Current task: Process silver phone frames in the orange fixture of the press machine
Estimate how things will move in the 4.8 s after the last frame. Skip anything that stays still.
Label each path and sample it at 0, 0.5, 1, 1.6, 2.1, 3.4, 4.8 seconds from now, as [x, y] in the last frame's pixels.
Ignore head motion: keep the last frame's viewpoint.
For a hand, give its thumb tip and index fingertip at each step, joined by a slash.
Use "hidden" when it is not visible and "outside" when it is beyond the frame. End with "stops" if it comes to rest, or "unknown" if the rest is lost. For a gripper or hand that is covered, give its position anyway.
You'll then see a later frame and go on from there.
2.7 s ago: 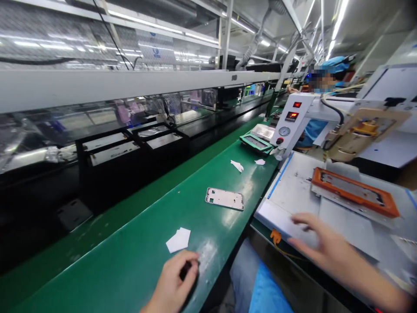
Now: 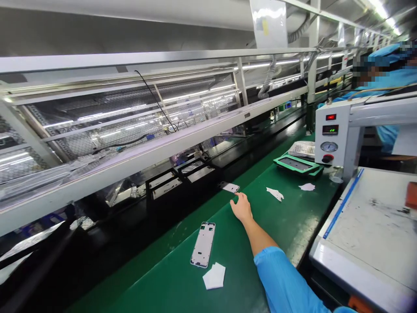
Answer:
orange hinged fixture lid: [412, 195] [412, 195] hidden hidden hidden hidden outside
right hand: [234, 200]/[236, 194] [242, 198]/[241, 196] [231, 212]/[236, 216] outside outside outside outside

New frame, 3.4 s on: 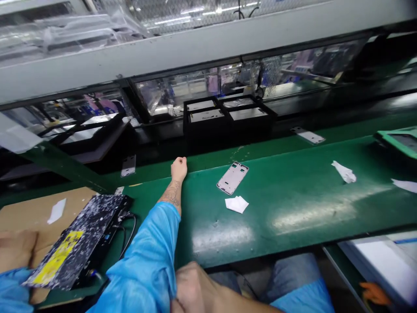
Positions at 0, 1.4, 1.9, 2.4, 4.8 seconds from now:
silver phone frame: hidden outside outside hidden [285, 142]

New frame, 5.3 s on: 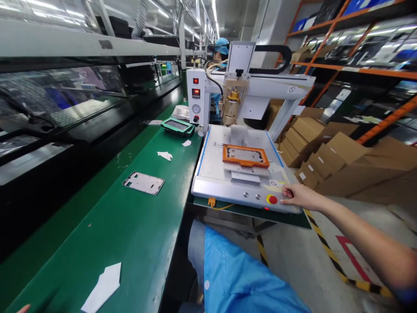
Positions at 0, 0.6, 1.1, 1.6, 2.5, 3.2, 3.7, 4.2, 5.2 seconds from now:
silver phone frame: outside outside outside outside [54, 254] [82, 250] [81, 246] [84, 248] [85, 247]
right hand: [284, 200]/[290, 197] [251, 185]/[258, 184] [139, 193]/[138, 186] [115, 194]/[114, 185] [109, 209]/[108, 199] [110, 206]/[111, 199] [110, 206]/[111, 199] [111, 206]/[111, 199] [195, 225]/[189, 223]

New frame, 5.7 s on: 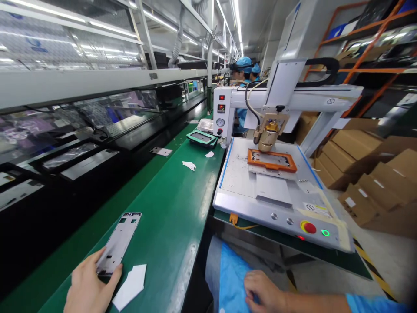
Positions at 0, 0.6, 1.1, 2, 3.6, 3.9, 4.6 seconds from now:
silver phone frame: [271, 160] [271, 160] [271, 160] [271, 160] [266, 170] [269, 164] [169, 186]
silver phone frame: [119, 243] [120, 243] [119, 242] [120, 241] [121, 241] [121, 241] [119, 234]
orange hinged fixture lid: [272, 161] [272, 161] [272, 161] [271, 169] [272, 150] stops
right hand: [246, 298]/[249, 298] [237, 285]/[239, 284] [235, 287]/[240, 284] [271, 182]/[279, 187] [272, 177]/[277, 166] [278, 169]/[283, 158] [142, 231]/[148, 215]

